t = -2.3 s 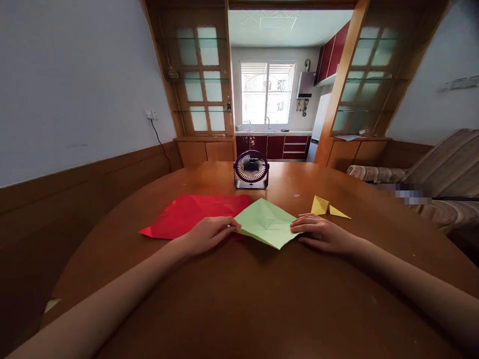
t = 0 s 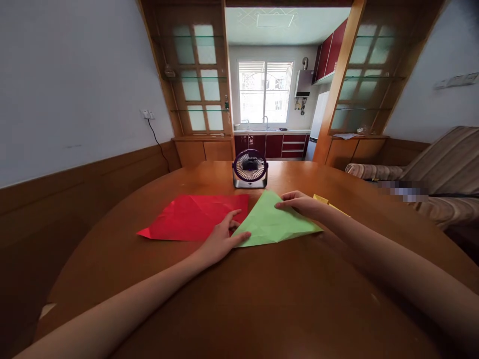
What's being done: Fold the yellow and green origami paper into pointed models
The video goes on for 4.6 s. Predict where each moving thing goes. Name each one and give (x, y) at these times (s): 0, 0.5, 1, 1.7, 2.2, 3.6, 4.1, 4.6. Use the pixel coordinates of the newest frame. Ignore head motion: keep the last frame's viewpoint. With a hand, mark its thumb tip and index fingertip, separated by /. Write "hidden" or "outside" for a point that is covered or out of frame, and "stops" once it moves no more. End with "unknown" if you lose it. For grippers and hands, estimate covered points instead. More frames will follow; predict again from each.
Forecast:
green origami paper: (272, 221) (273, 220) (276, 214) (276, 213) (278, 213) (276, 220) (267, 225) (266, 225)
left hand: (250, 232)/(243, 211) (249, 235)/(248, 217) (244, 225)/(245, 228) (242, 221)/(237, 212) (239, 220)/(237, 216) (242, 227)/(241, 222) (226, 226)/(230, 215) (255, 227)/(261, 218)
right hand: (276, 207)/(276, 209) (273, 197)/(275, 201) (277, 190)/(279, 194) (281, 191)/(283, 193) (282, 191)/(283, 194) (275, 195)/(281, 201) (261, 208)/(279, 211) (262, 210)/(271, 209)

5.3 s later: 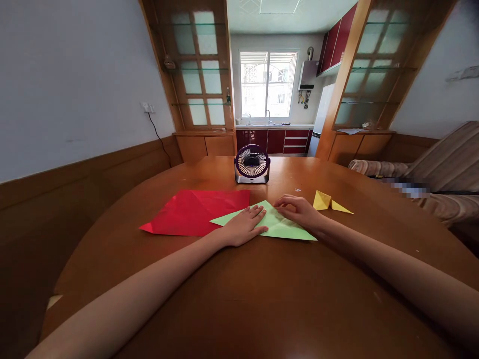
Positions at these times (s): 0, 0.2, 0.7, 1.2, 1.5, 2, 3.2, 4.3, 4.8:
right hand: (279, 210)/(274, 210) (288, 224)/(279, 222) (282, 215)/(276, 214) (277, 212)/(269, 209) (280, 213)/(272, 211) (286, 221)/(280, 221) (285, 245)/(270, 244) (323, 260)/(311, 256) (306, 232)/(297, 239)

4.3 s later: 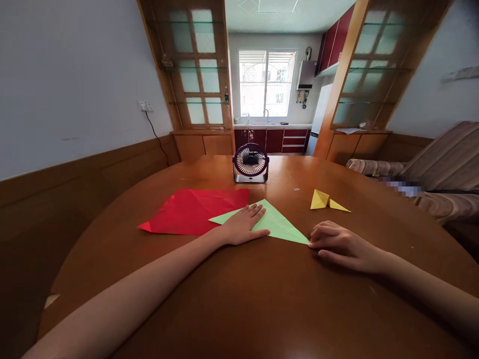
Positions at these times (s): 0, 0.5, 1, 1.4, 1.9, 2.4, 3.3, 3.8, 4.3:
green origami paper: (265, 220) (265, 220) (265, 220) (265, 219) (264, 219) (264, 220) (262, 216) (256, 202) (250, 205)
right hand: (321, 256)/(308, 253) (304, 229)/(295, 237) (289, 242)/(285, 249) (289, 242)/(284, 248) (289, 243)/(284, 248) (289, 243)/(283, 247) (276, 205)/(272, 203) stops

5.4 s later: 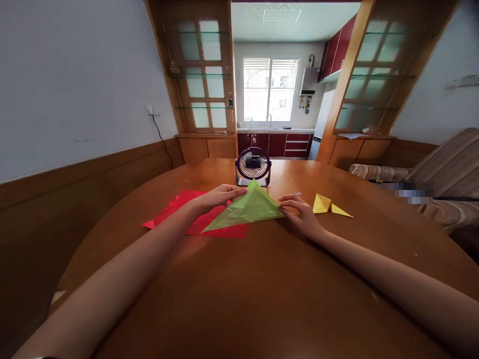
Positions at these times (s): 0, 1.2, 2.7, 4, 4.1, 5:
green origami paper: (249, 208) (249, 228) (255, 215) (253, 219) stops
left hand: (249, 190)/(247, 203) (225, 212)/(226, 203) (225, 222)/(228, 225) (231, 221)/(233, 210) (236, 224)/(241, 217) (254, 251)/(259, 229)
right hand: (281, 209)/(277, 209) (283, 215)/(276, 215) (291, 234)/(282, 233) (290, 220)/(287, 216) (285, 228)/(276, 223) (270, 242)/(258, 235)

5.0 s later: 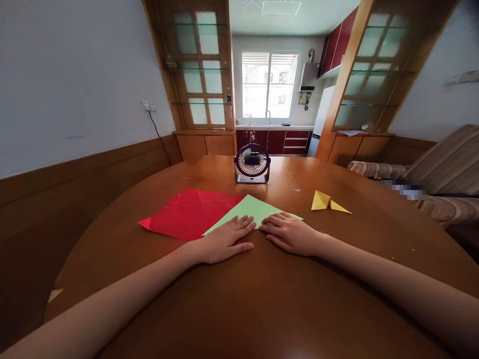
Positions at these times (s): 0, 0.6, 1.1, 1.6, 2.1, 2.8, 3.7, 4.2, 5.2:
right hand: (269, 238)/(257, 231) (291, 230)/(288, 232) (305, 221)/(305, 228) (290, 233)/(278, 227) stops

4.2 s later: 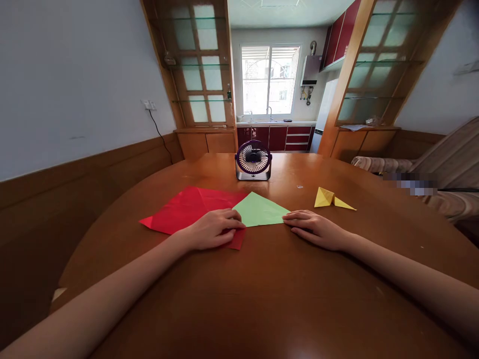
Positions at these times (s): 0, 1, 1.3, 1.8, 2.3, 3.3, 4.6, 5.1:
green origami paper: (254, 212) (253, 212) (253, 212) (253, 213) (253, 212) (253, 213) (259, 200) (260, 201)
left hand: (234, 231)/(247, 230) (243, 231)/(254, 229) (237, 229)/(249, 230) (223, 231)/(230, 237) (211, 230)/(200, 241) (214, 226)/(199, 234) (229, 207)/(222, 210) (233, 210)/(226, 203)
right hand: (294, 231)/(281, 224) (295, 231)/(281, 225) (295, 231)/(281, 225) (295, 231)/(281, 225) (298, 229)/(287, 228) (309, 221)/(312, 231) (303, 218)/(294, 205) (302, 218)/(295, 207)

